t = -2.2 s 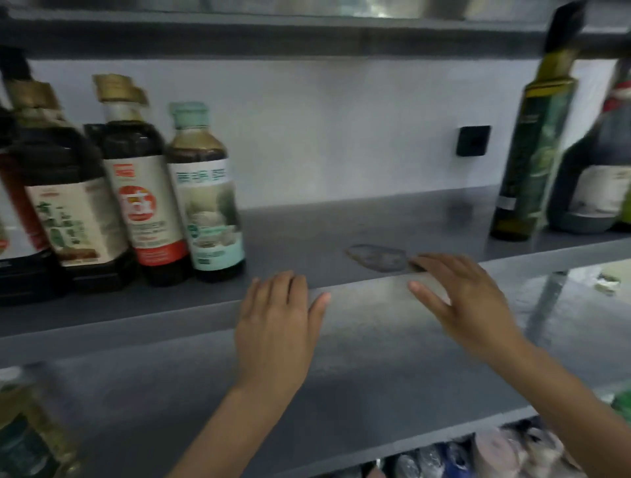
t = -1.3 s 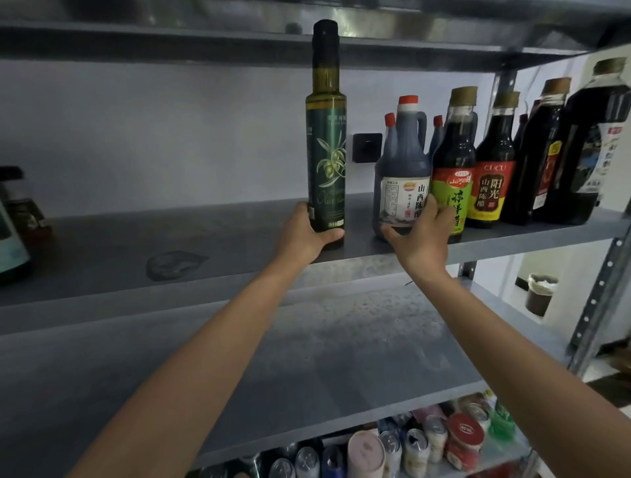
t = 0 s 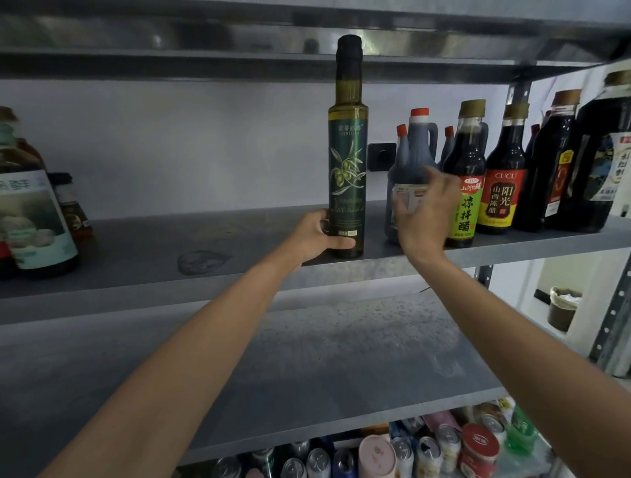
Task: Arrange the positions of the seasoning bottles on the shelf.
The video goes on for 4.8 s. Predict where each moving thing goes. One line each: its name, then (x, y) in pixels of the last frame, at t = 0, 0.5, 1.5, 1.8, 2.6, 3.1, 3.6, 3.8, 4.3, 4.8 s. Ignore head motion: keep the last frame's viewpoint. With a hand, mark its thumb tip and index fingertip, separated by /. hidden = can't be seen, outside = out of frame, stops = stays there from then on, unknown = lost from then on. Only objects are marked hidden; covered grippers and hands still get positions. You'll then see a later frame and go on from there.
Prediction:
tall green olive oil bottle: (348, 160) (324, 170) (72, 164) (74, 165) (59, 171) stops
left hand: (353, 244)/(344, 219) (324, 243)/(323, 224) (59, 287)/(82, 273) (30, 299)/(53, 272) (32, 300)/(52, 276) outside outside outside outside outside
right hand: (394, 192)/(422, 166) (315, 162)/(325, 163) (77, 187)/(107, 165) (85, 214)/(115, 177) (61, 209)/(98, 191) outside/(22, 341) outside outside outside outside

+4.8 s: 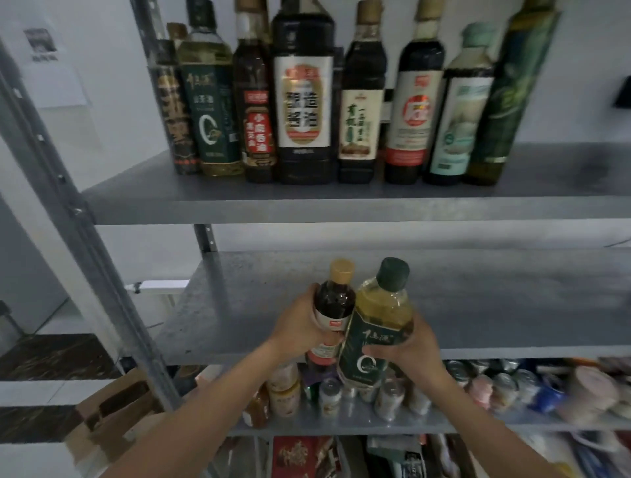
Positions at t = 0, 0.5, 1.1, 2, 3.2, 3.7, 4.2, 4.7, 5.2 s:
tall green olive oil bottle: (513, 89) (513, 89) (513, 89) (513, 89) (460, 77) (434, 36) (423, 42) (430, 41) (435, 40)
soy sauce bottle with white and red label: (331, 313) outside outside (607, 99) (574, 103) (513, 101) (503, 101) stops
yellow camellia oil bottle with dark green label: (376, 325) outside outside outside outside outside outside outside outside
left hand: (348, 339)/(335, 295) outside outside (574, 91)/(566, 89) (500, 3)/outside (467, 4)/outside (453, 3)/outside (465, 3)/outside outside
right hand: (359, 352)/(382, 311) outside outside outside (583, 32)/(578, 1) (515, 33)/(521, 0) (504, 28)/outside (545, 9)/outside (622, 142)/outside

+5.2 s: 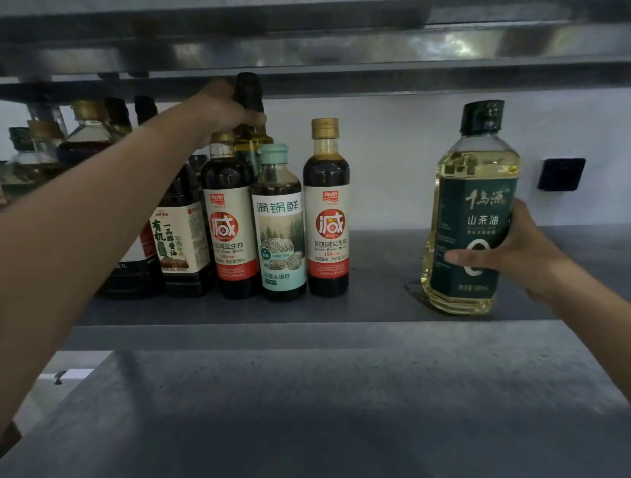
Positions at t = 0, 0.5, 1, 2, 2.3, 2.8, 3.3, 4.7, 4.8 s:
yellow camellia oil bottle with dark green label: (472, 212) (387, 200) (314, 178) (307, 164) (341, 208) stops
red-capped vinegar jug with spout: hidden hidden hidden hidden hidden outside outside (597, 211) (564, 210)
left hand: (268, 116)/(250, 101) (269, 114)/(253, 106) (270, 116)/(254, 110) (267, 113)/(248, 103) (221, 74)/(209, 65) (471, 323)/(442, 293) outside (629, 277)/(559, 236) (583, 274)/(539, 233)
right hand: (446, 260)/(475, 199) (364, 225)/(400, 194) (335, 198)/(345, 193) (330, 204)/(323, 210) (346, 213)/(339, 221) (514, 316)/(496, 300) outside outside (617, 276)/(601, 255)

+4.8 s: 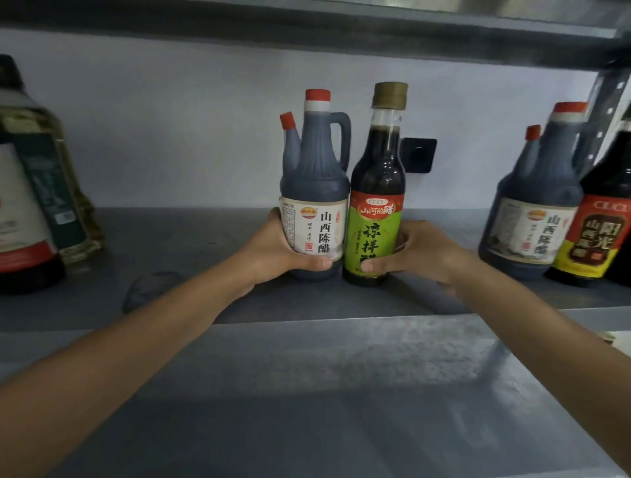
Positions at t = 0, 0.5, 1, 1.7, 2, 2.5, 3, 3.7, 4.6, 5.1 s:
red-capped vinegar jug with spout: (314, 192) (290, 190) (289, 190) (285, 196) stops
vinegar bottle with lime green label: (377, 190) (349, 185) stops
red-capped vinegar jug with spout: (536, 197) (536, 197) (536, 197) (536, 197) (549, 199) (533, 197) (472, 196) (429, 195) (420, 193) (421, 195)
CUCU vinegar bottle with red and yellow label: (601, 200) (601, 200) (601, 200) (601, 200) outside outside (563, 197) (503, 194) (479, 191) (477, 191)
left hand: (332, 266)/(315, 218) (307, 264)/(288, 216) (309, 267)/(290, 224) (511, 289)/(482, 254) (555, 256)/(496, 225) (539, 257)/(486, 222) (485, 256)/(440, 220) (441, 254)/(398, 223) (435, 248)/(385, 229) (549, 305)/(525, 281)
right hand: (362, 269)/(360, 245) (345, 261)/(337, 228) (340, 259)/(344, 227) (601, 276)/(608, 265) (561, 268)/(574, 244) (560, 269)/(561, 244) (509, 268)/(507, 241) (466, 264)/(465, 233) (453, 257)/(453, 227) (591, 276)/(589, 259)

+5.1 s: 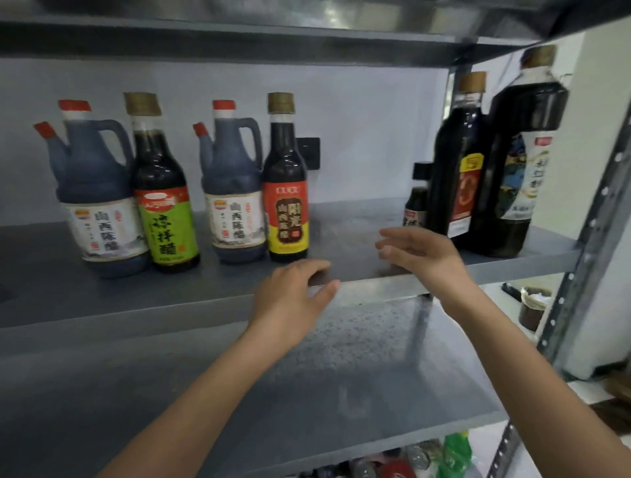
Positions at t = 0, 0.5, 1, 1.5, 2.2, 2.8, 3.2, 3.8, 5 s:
square vinegar bottle with dark red label: (457, 166) (456, 165) (453, 168) (443, 169) (359, 170) (347, 168) (337, 165) stops
small black-capped vinegar bottle: (417, 200) (417, 200) (417, 200) (417, 200) (417, 200) (417, 200) (417, 200) (392, 202) (373, 207)
left hand: (337, 277)/(331, 259) (465, 231)/(431, 212) (456, 232)/(429, 213) (443, 236)/(419, 217) (362, 232)/(348, 213) (299, 262)/(296, 258) (312, 259)/(307, 262) (341, 286)/(334, 255) (455, 285)/(413, 245)
right hand: (380, 249)/(378, 234) (502, 221)/(525, 193) (510, 233)/(495, 199) (513, 241)/(495, 204) (496, 224)/(557, 178) (340, 235)/(346, 209) (363, 227)/(370, 208) (387, 229)/(394, 213) (502, 235)/(499, 206)

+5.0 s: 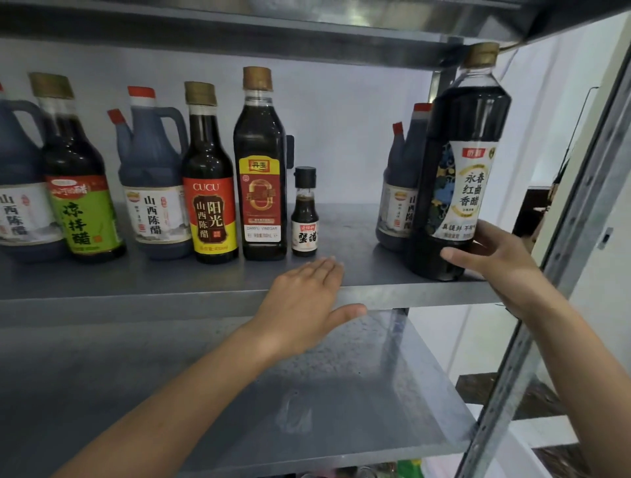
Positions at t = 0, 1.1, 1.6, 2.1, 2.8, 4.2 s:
large dark vinegar bottle with blue and white label: (459, 168) (403, 165) (379, 161) (364, 156) (352, 157) (352, 160)
left hand: (368, 305)/(345, 256) (408, 264)/(375, 226) (356, 238)/(336, 228) (305, 189)/(299, 154) (312, 191)/(301, 149) (377, 135)/(341, 108)
right hand: (441, 253)/(445, 221) (403, 254)/(401, 221) (371, 245)/(384, 210) (348, 239)/(378, 207) (400, 225)/(411, 209) (391, 237)/(392, 211)

